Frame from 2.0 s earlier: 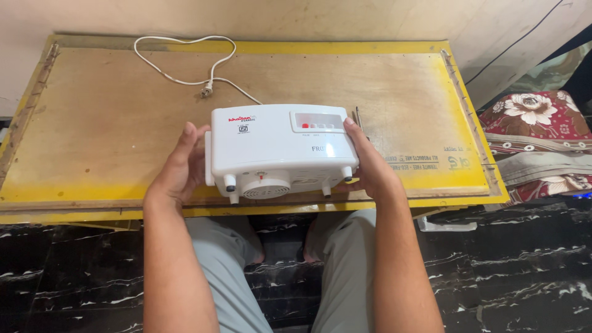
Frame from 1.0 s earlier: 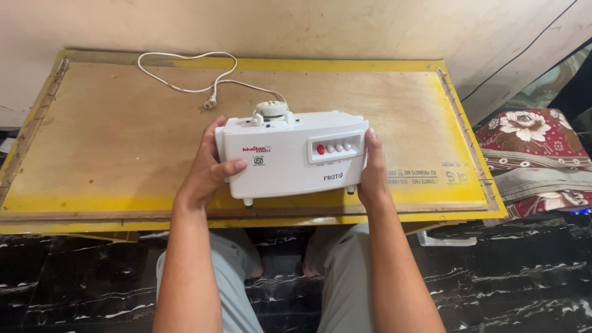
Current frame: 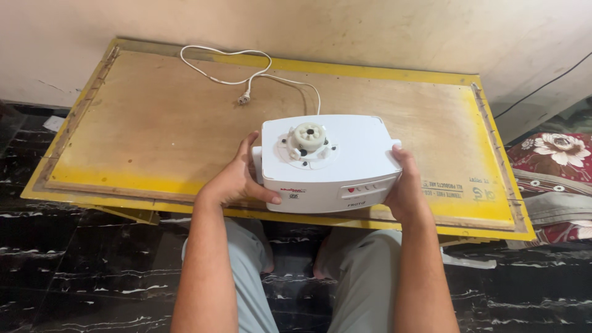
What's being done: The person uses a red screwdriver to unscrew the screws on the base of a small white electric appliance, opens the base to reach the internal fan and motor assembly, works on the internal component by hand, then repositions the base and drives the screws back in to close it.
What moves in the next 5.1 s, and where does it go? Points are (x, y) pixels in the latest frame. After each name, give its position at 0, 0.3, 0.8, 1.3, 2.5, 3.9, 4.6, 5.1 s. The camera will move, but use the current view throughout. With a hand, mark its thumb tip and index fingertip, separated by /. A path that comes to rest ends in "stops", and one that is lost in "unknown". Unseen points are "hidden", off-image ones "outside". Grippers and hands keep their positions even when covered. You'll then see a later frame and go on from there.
white electric mixer base with power cord: (327, 163) (328, 161) (313, 142) stops
left hand: (277, 201)/(255, 131) (278, 202)/(249, 135) (280, 181)/(261, 117) (268, 168)/(263, 125) (269, 147)/(257, 126) (272, 155)/(257, 125) stops
right hand: (397, 148)/(372, 148) (399, 152)/(375, 149) (380, 146)/(362, 140) (380, 146)/(370, 146) (313, 217)/(344, 179) (312, 219)/(358, 174) (306, 220)/(338, 179) (305, 221)/(328, 181)

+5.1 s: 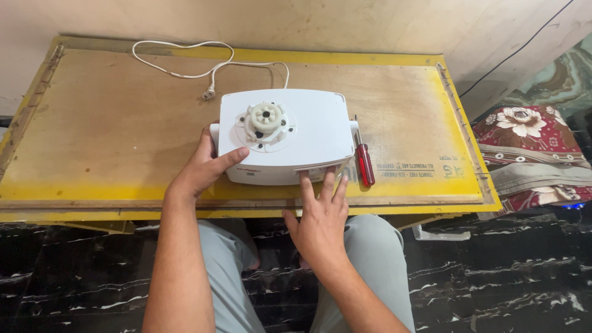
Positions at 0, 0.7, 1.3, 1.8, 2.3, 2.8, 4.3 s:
right hand: (285, 215)/(305, 172) (291, 208)/(338, 168) (292, 213)/(330, 170) (287, 216)/(309, 168) (289, 217)/(309, 171) (291, 212)/(324, 168) (283, 218)/(316, 169)

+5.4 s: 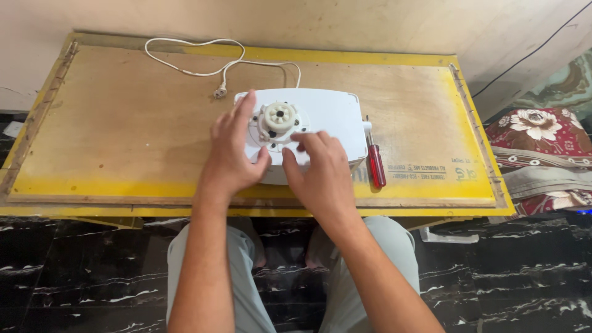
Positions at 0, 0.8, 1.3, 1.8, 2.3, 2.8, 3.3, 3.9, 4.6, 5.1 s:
left hand: (264, 150)/(251, 93) (262, 145)/(259, 98) (263, 146)/(258, 94) (269, 142)/(263, 99) (270, 139)/(253, 93) (269, 141)/(271, 101) (271, 138)/(248, 87) (272, 138)/(256, 93) (269, 136)/(245, 93) (273, 137)/(253, 94)
right hand: (287, 154)/(295, 140) (285, 147)/(296, 113) (288, 147)/(296, 116) (287, 148)/(294, 115) (286, 143)/(289, 116) (288, 131)/(289, 120) (290, 132)/(292, 120) (291, 131)/(293, 122) (276, 134)/(290, 115) (281, 131)/(289, 114)

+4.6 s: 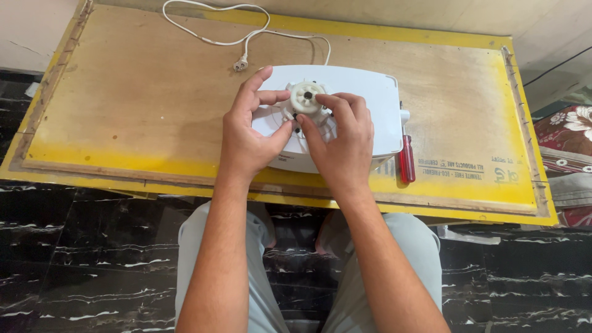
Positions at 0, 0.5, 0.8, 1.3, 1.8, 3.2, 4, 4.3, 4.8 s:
left hand: (293, 120)/(269, 67) (297, 122)/(278, 69) (294, 119)/(294, 90) (295, 117)/(298, 97) (293, 117)/(299, 99) (304, 118)/(280, 82) (295, 120)/(291, 92) stops
right hand: (301, 119)/(320, 98) (307, 116)/(319, 96) (306, 119)/(316, 102) (310, 118)/(317, 105) stops

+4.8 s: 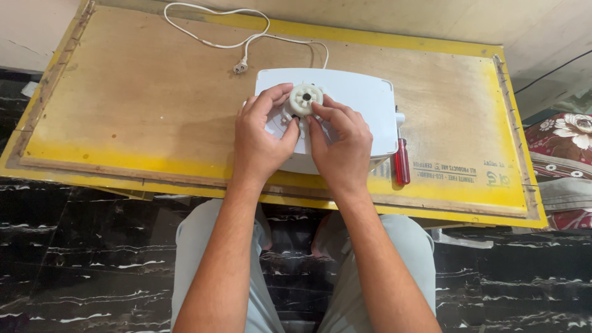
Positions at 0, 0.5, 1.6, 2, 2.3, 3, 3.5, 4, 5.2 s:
left hand: (295, 121)/(291, 88) (297, 123)/(293, 90) (299, 119)/(282, 89) (296, 118)/(282, 92) (294, 122)/(283, 87) (284, 126)/(279, 117) (287, 123)/(281, 122) (284, 121)/(279, 120) (289, 124)/(281, 119)
right hand: (311, 120)/(314, 108) (311, 121)/(314, 105) (305, 117)/(326, 99) (307, 117)/(327, 107) (307, 119)/(326, 105) (347, 118)/(349, 111) (329, 124)/(331, 122) (328, 125)/(332, 119) (328, 101)/(325, 87)

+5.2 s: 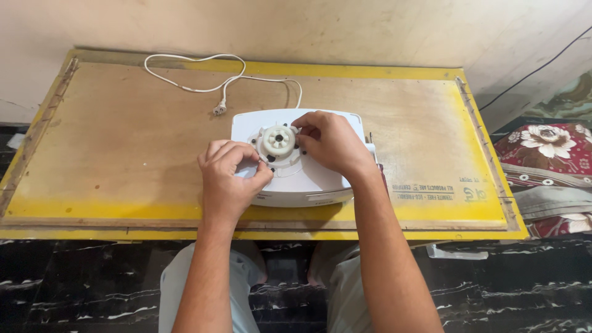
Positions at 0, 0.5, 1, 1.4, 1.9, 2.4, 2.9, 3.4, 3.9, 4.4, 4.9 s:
left hand: (263, 165)/(255, 162) (264, 162)/(255, 160) (274, 163)/(248, 117) (274, 171)/(249, 121) (254, 163)/(242, 133) (256, 163)/(253, 142) (270, 171)/(241, 134) (273, 164)/(251, 136) (272, 167)/(251, 139) (272, 165)/(252, 138) (265, 174)/(220, 133)
right hand: (299, 140)/(296, 126) (305, 147)/(303, 128) (298, 180)/(302, 150) (293, 179)/(298, 145) (327, 170)/(324, 148) (316, 172)/(309, 156) (332, 169)/(326, 158) (304, 217)/(308, 209) (299, 228)/(321, 194) (290, 245)/(327, 194) (334, 206)/(375, 183)

